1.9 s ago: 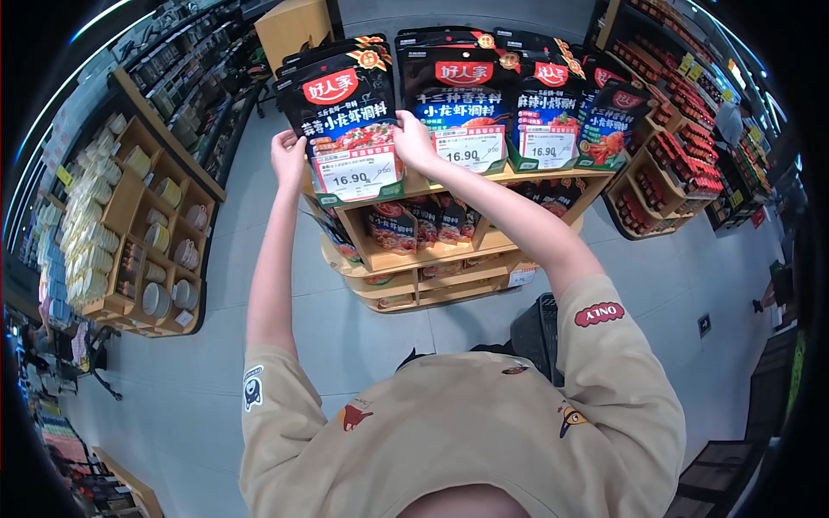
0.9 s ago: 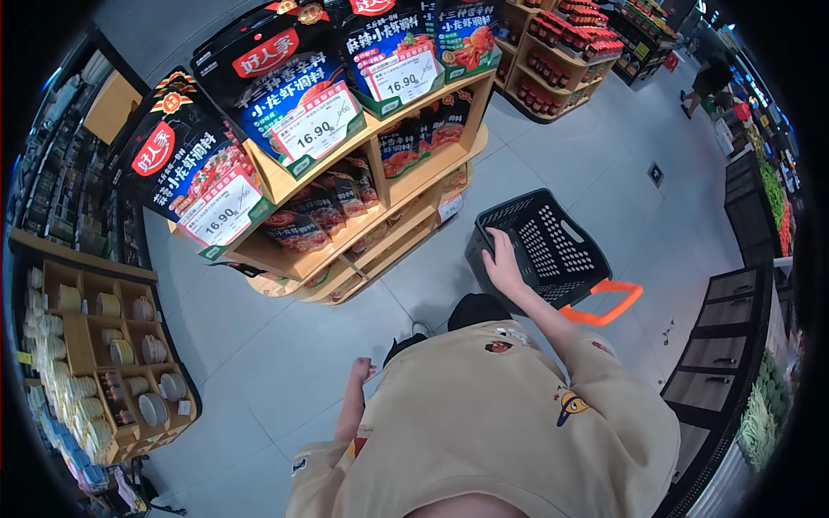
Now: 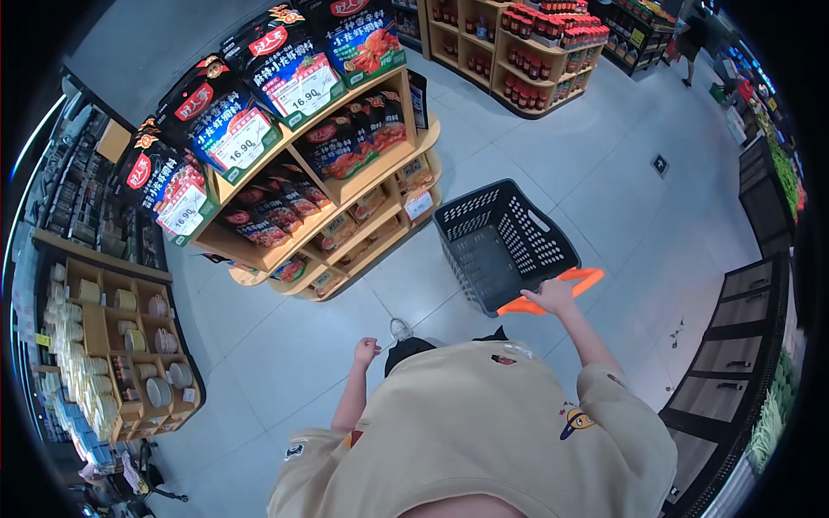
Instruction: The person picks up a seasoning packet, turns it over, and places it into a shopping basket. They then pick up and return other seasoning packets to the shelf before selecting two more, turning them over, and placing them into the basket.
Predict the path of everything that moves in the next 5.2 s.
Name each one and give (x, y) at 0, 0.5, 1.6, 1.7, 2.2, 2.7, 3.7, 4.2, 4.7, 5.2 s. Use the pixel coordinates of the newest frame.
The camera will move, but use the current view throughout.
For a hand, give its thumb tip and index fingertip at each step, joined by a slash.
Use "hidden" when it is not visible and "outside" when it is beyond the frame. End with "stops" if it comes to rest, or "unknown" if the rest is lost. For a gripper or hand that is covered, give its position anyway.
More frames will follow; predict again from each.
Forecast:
black shopping basket with orange handle: (505, 249) (526, 243) (510, 140) (511, 130) (520, 99) (512, 100) (506, 106) (492, 102) (482, 93) (481, 70)
left hand: (373, 339)/(376, 339) (438, 302)/(439, 298) (516, 195)/(513, 200) (514, 180)/(512, 189) (524, 135)/(518, 144) (525, 134)/(520, 144) (529, 144)/(524, 153) (525, 135)/(520, 145) (517, 125)/(512, 134) (503, 101)/(500, 108)
right hand: (527, 293)/(548, 300) (544, 286)/(555, 294) (525, 186)/(532, 197) (523, 175)/(531, 186) (529, 134)/(538, 146) (529, 132)/(540, 141) (533, 143)/(544, 152) (530, 136)/(541, 144) (523, 125)/(534, 134) (510, 98)/(520, 106)

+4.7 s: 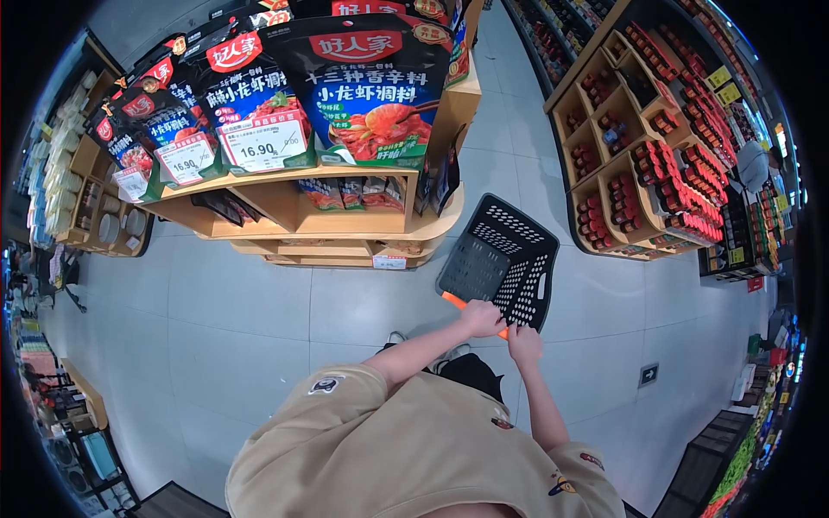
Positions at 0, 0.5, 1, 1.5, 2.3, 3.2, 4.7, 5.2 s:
black shopping basket with orange handle: (499, 263) (527, 230) (555, 202) (546, 174) (561, 170) (567, 193) (582, 261) (597, 291)
left hand: (503, 322)/(490, 324) (525, 276)/(514, 279) (546, 239)/(535, 242) (551, 218)/(543, 222) (553, 204)/(549, 208) (562, 231)/(559, 234) (588, 299)/(584, 300) (614, 335)/(611, 336)
right hand: (513, 323)/(517, 337) (537, 278)/(539, 292) (555, 238)/(559, 252) (560, 216)/(565, 230) (569, 212)/(578, 223) (578, 238)/(587, 241) (600, 300)/(608, 297) (627, 331)/(626, 324)

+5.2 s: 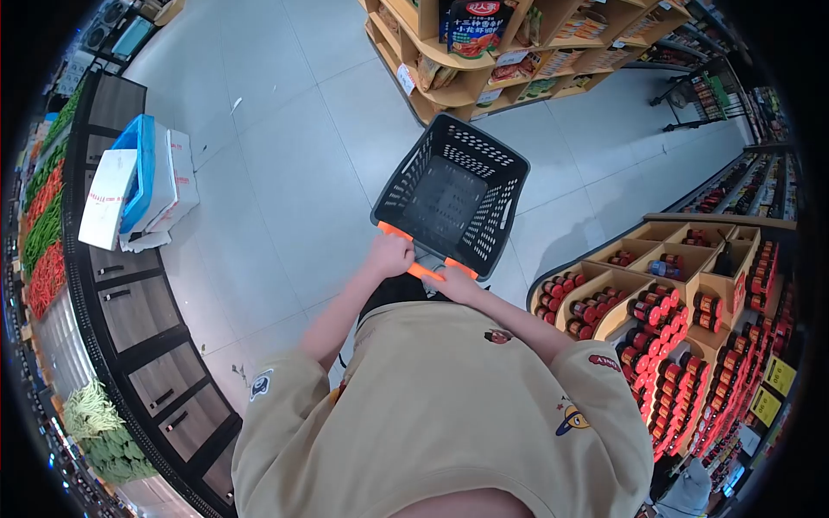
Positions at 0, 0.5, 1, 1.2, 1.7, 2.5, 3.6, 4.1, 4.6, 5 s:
black shopping basket with orange handle: (452, 197) (434, 223) (392, 181) (367, 157) (312, 109) (279, 30) (247, 4) outside outside outside
left hand: (409, 255)/(407, 256) (452, 312)/(436, 313) (447, 243)/(436, 254) (431, 213)/(421, 226) (380, 148)/(373, 163) (322, 83)/(318, 96) (273, 58)/(269, 68) (268, 32)/(266, 42) (266, 13)/(263, 23) (264, 3)/(262, 13)
right hand: (424, 280)/(438, 288) (462, 300)/(477, 305) (463, 212)/(473, 221) (446, 179)/(456, 190) (396, 121)/(406, 129) (340, 63)/(348, 70) (293, 43)/(299, 48) (287, 17)/(291, 20) outside outside

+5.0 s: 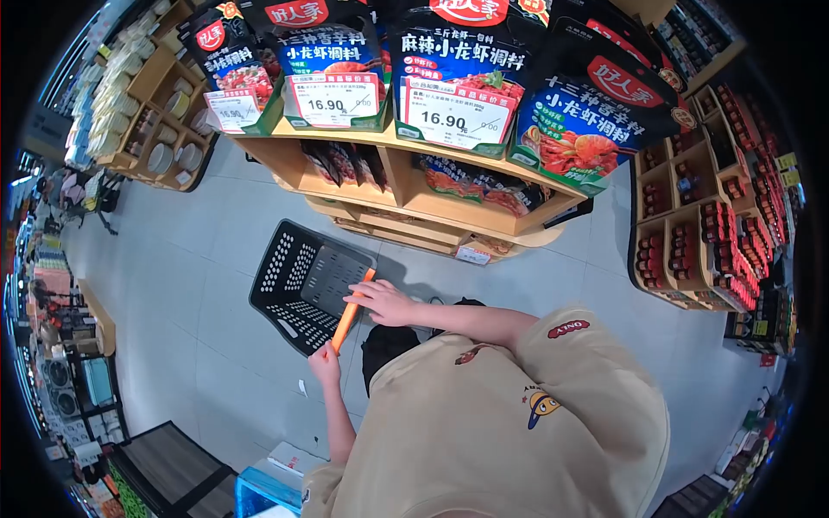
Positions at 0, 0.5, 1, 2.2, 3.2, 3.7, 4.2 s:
black shopping basket with orange handle: (311, 286) (278, 278) (267, 284) stops
blue and green thirteen-spice crayfish seasoning packet: (593, 114) (593, 114) (596, 119) (624, 133) (411, 213) (407, 207) (393, 220)
left hand: (328, 342)/(336, 351) (304, 330)/(310, 341) (301, 327)/(309, 340) (294, 325)/(292, 317) (330, 250)/(348, 254) (328, 248)/(347, 250) (334, 218)/(353, 221)
right hand: (371, 313)/(351, 298) (474, 231)/(478, 215) (638, 149)/(656, 153) (702, 134)/(690, 122) (476, 184)/(459, 192) (474, 179)/(457, 188) (445, 187)/(422, 200)

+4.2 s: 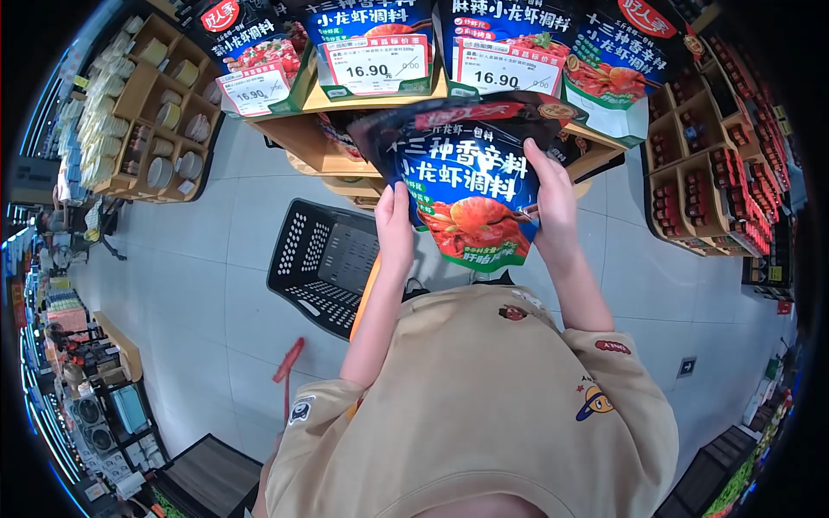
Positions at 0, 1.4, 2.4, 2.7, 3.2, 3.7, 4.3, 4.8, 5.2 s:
blue and green thirteen-spice crayfish seasoning packet: (466, 179) (452, 174) (437, 178) (445, 178) (449, 179) (453, 180) (462, 179) (468, 178) (474, 174)
left hand: (402, 183)/(420, 185) (405, 217)/(439, 212) (417, 247)/(414, 223) (441, 269)/(423, 226) (446, 276)/(427, 231) (448, 276)/(431, 230) (457, 271)/(438, 230) (466, 268)/(445, 229) (473, 264)/(453, 226)
right hand: (535, 139)/(513, 153) (498, 174)/(473, 165) (481, 248)/(478, 203) (485, 257)/(488, 203) (486, 268)/(487, 211) (487, 264)/(488, 214) (496, 260)/(494, 216) (502, 257)/(499, 216) (509, 253)/(504, 212)

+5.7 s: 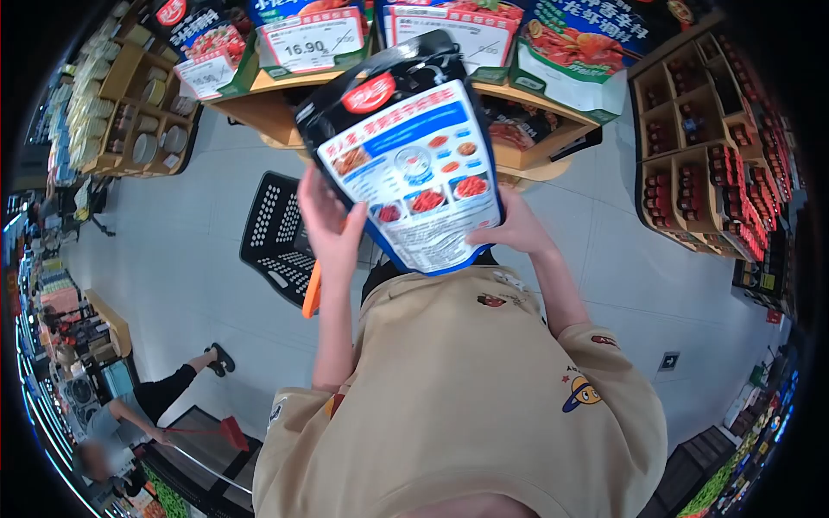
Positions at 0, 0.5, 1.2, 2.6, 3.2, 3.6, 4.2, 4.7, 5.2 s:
blue and green thirteen-spice crayfish seasoning packet: (408, 162) (379, 234) (267, 219) (323, 228) stops
blue and red spicy crayfish seasoning packet: (453, 10) (453, 10) (453, 10) (453, 10) outside outside (477, 108) (454, 123) (462, 129)
left hand: (366, 203)/(314, 165) (312, 241)/(303, 234) (258, 223)/(258, 231) (307, 213)/(313, 211) (299, 196)/(307, 190) (340, 177)/(346, 168) (407, 156)/(419, 149) (392, 153)/(405, 153) (397, 156)/(412, 155)
right hand: (468, 239)/(465, 196) (460, 248)/(451, 227) (443, 242)/(444, 230) (479, 85)/(479, 77) outside unknown

